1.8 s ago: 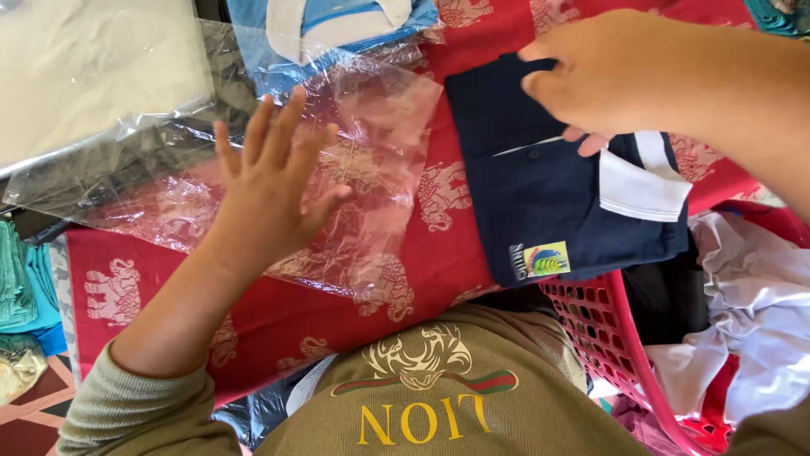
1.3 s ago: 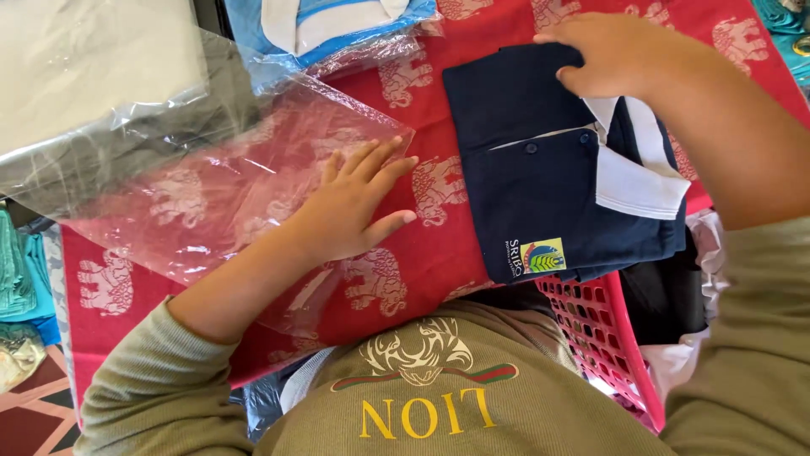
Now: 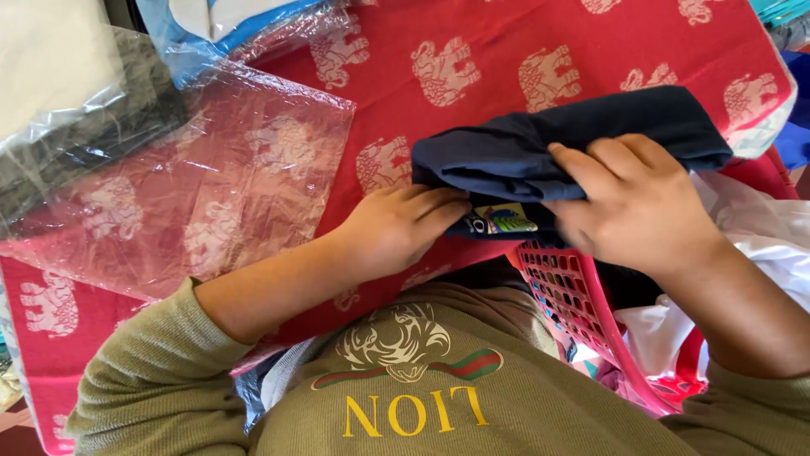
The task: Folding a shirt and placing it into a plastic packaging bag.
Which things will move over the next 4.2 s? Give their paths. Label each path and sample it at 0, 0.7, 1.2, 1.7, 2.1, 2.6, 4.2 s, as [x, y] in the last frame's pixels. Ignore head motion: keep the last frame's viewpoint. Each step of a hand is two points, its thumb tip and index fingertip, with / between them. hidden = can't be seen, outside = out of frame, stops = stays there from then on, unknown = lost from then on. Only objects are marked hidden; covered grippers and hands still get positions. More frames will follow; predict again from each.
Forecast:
navy polo shirt with white collar: [557, 152] [543, 146] [526, 160] [490, 162] [468, 150] [353, 202] [243, 175]
clear plastic packaging bag: [202, 177] [202, 177] [197, 196] [193, 201] [184, 203] [149, 203] [229, 202]
left hand: [442, 225]/[465, 206] [458, 231]/[470, 206] [325, 278]/[293, 242] [279, 248]/[282, 249] [248, 249]/[258, 233] [227, 271]/[208, 205] [334, 348]/[341, 327]
right hand: [536, 208]/[562, 202] [538, 195]/[531, 181] [523, 144]/[562, 144] [486, 161]/[509, 148] [481, 151]/[525, 147] [384, 215]/[386, 201] [317, 160]/[299, 153]

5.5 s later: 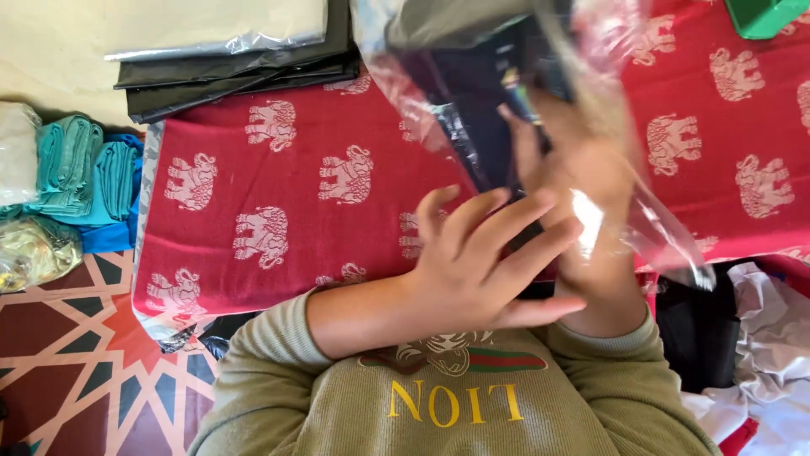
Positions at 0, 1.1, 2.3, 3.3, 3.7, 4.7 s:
navy polo shirt with white collar: [487, 89] [584, 84] [466, 166] [453, 141] [453, 154] [461, 172]
clear plastic packaging bag: [532, 108] [591, 123] [492, 199] [499, 180] [492, 196] [503, 181]
left hand: [581, 301]/[566, 229] [446, 201]/[406, 136] [387, 301]/[419, 280] [310, 223]/[305, 214] [278, 215]/[266, 197] [303, 216]/[269, 197]
right hand: [532, 99]/[551, 88] [595, 112]/[614, 146] [551, 190]/[548, 177] [489, 135]/[479, 133] [463, 151]/[481, 146] [449, 237]/[422, 193]

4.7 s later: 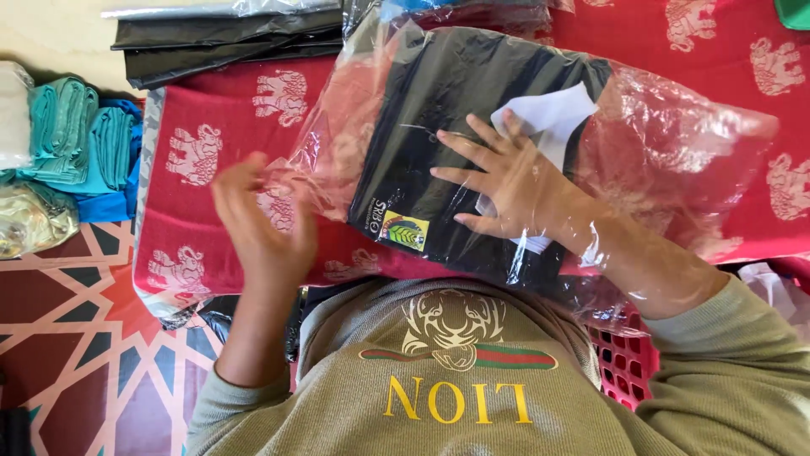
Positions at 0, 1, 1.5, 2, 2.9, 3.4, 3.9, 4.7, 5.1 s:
navy polo shirt with white collar: [475, 152] [424, 124] [395, 120] [390, 121] [409, 129] [442, 120] [467, 115] [478, 114] [473, 116]
clear plastic packaging bag: [519, 165] [470, 148] [467, 142] [455, 142] [458, 169] [449, 167] [466, 167] [473, 166] [467, 171]
left hand: [308, 190]/[272, 167] [586, 241]/[585, 243] [627, 259]/[625, 273] [597, 296]/[594, 297] [349, 197]/[308, 137] [340, 143]/[338, 81] [380, 119]/[346, 57] [337, 206]/[319, 166] [362, 250]/[325, 203]
right hand: [457, 220]/[432, 172] [437, 203]/[416, 138] [416, 203]/[394, 147] [384, 198]/[385, 127] [462, 234]/[467, 166] [594, 388]/[536, 343] [594, 221]/[624, 168] [608, 236]/[644, 175] [611, 274]/[626, 203]

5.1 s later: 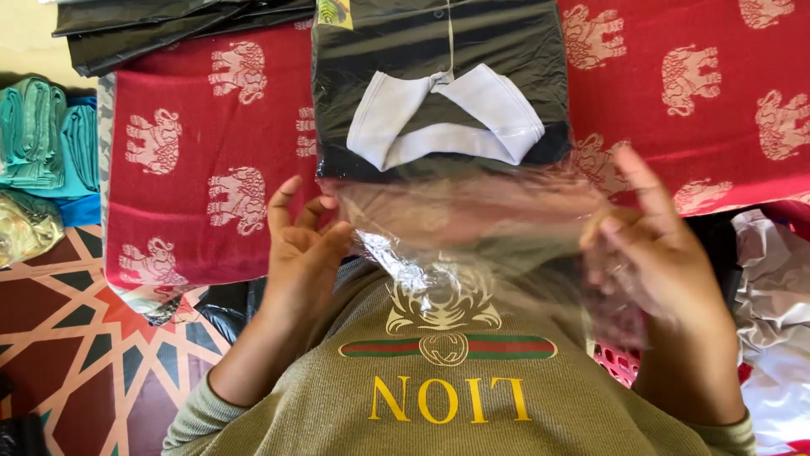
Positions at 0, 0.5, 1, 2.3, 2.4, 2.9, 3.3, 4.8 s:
clear plastic packaging bag: [445, 137] [449, 149] [443, 155] [437, 126] [433, 134] stops
left hand: [340, 230]/[296, 183] [336, 252]/[316, 202] [314, 299]/[302, 214] [290, 244]/[331, 242] [272, 197]/[316, 215] [413, 165]/[397, 77] [413, 173]/[394, 86] [413, 171]/[394, 94]
right hand: [598, 231]/[612, 155] [593, 280]/[602, 174] [610, 288]/[601, 192] [643, 179]/[587, 176] [663, 147]/[612, 136] [464, 148]/[472, 57] [458, 160]/[469, 71] [462, 159]/[471, 71]

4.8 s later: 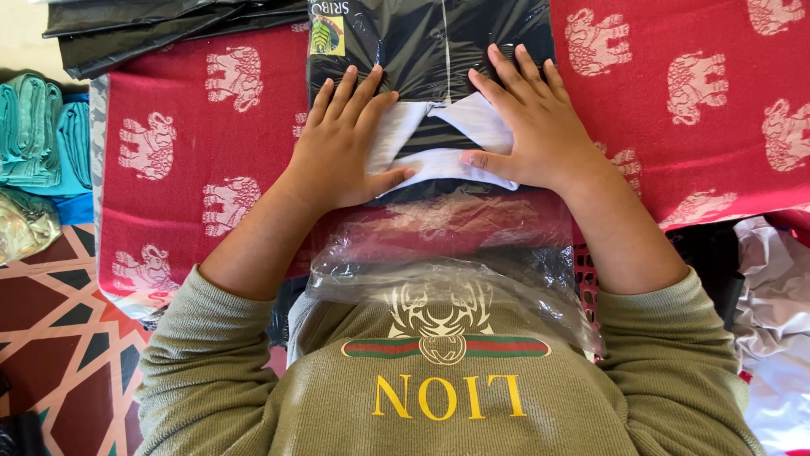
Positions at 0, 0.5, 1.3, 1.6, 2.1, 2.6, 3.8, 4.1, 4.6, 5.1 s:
navy polo shirt with white collar: [434, 89] [434, 89] [432, 105] [434, 111] [435, 155] [432, 145] [428, 154] [426, 158] [463, 223] [448, 136]
clear plastic packaging bag: [438, 142] [438, 142] [437, 173] [438, 177] [438, 196] [437, 191] [433, 197] [431, 201] [457, 241] [449, 130]
left hand: [414, 173]/[395, 94] [375, 147]/[355, 99] [309, 224]/[298, 227] [327, 258]/[308, 237] [331, 305]/[333, 287] [346, 274]/[350, 274] [352, 283]/[357, 290] [350, 289]/[364, 287] [290, 294]/[291, 276] [289, 64]/[302, 5]
right hand: [463, 160]/[473, 72] [533, 105]/[546, 53] [557, 231]/[565, 239] [551, 243]/[541, 242] [548, 264]/[529, 267] [543, 245]/[531, 240] [536, 249]/[531, 254] [534, 255]/[521, 252] [637, 261]/[607, 210] [598, 2]/[546, 5]

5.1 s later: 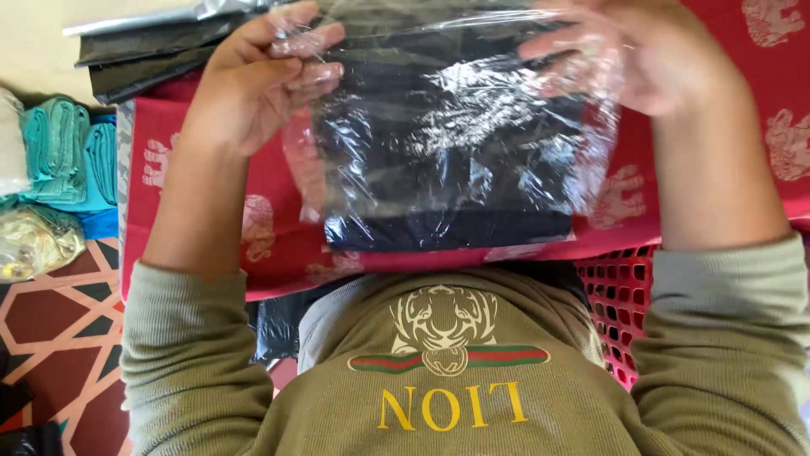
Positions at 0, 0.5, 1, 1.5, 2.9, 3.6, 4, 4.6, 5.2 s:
navy polo shirt with white collar: [449, 133] [446, 143] [443, 146] [443, 163] [452, 163] [450, 167] [450, 166] [444, 170] [444, 170]
clear plastic packaging bag: [449, 127] [446, 135] [436, 144] [437, 156] [438, 86] [443, 80] [442, 79] [438, 82] [428, 82]
left hand: [304, 73]/[316, 19] [320, 66]/[329, 59] [312, 156]/[301, 103] [293, 188]/[272, 106] outside [272, 5]/[276, 1] [276, 4]/[267, 1] outside outside
right hand: [588, 9]/[541, 13] outside/[517, 48] [560, 136]/[559, 94] [596, 147]/[581, 89] outside outside outside outside outside

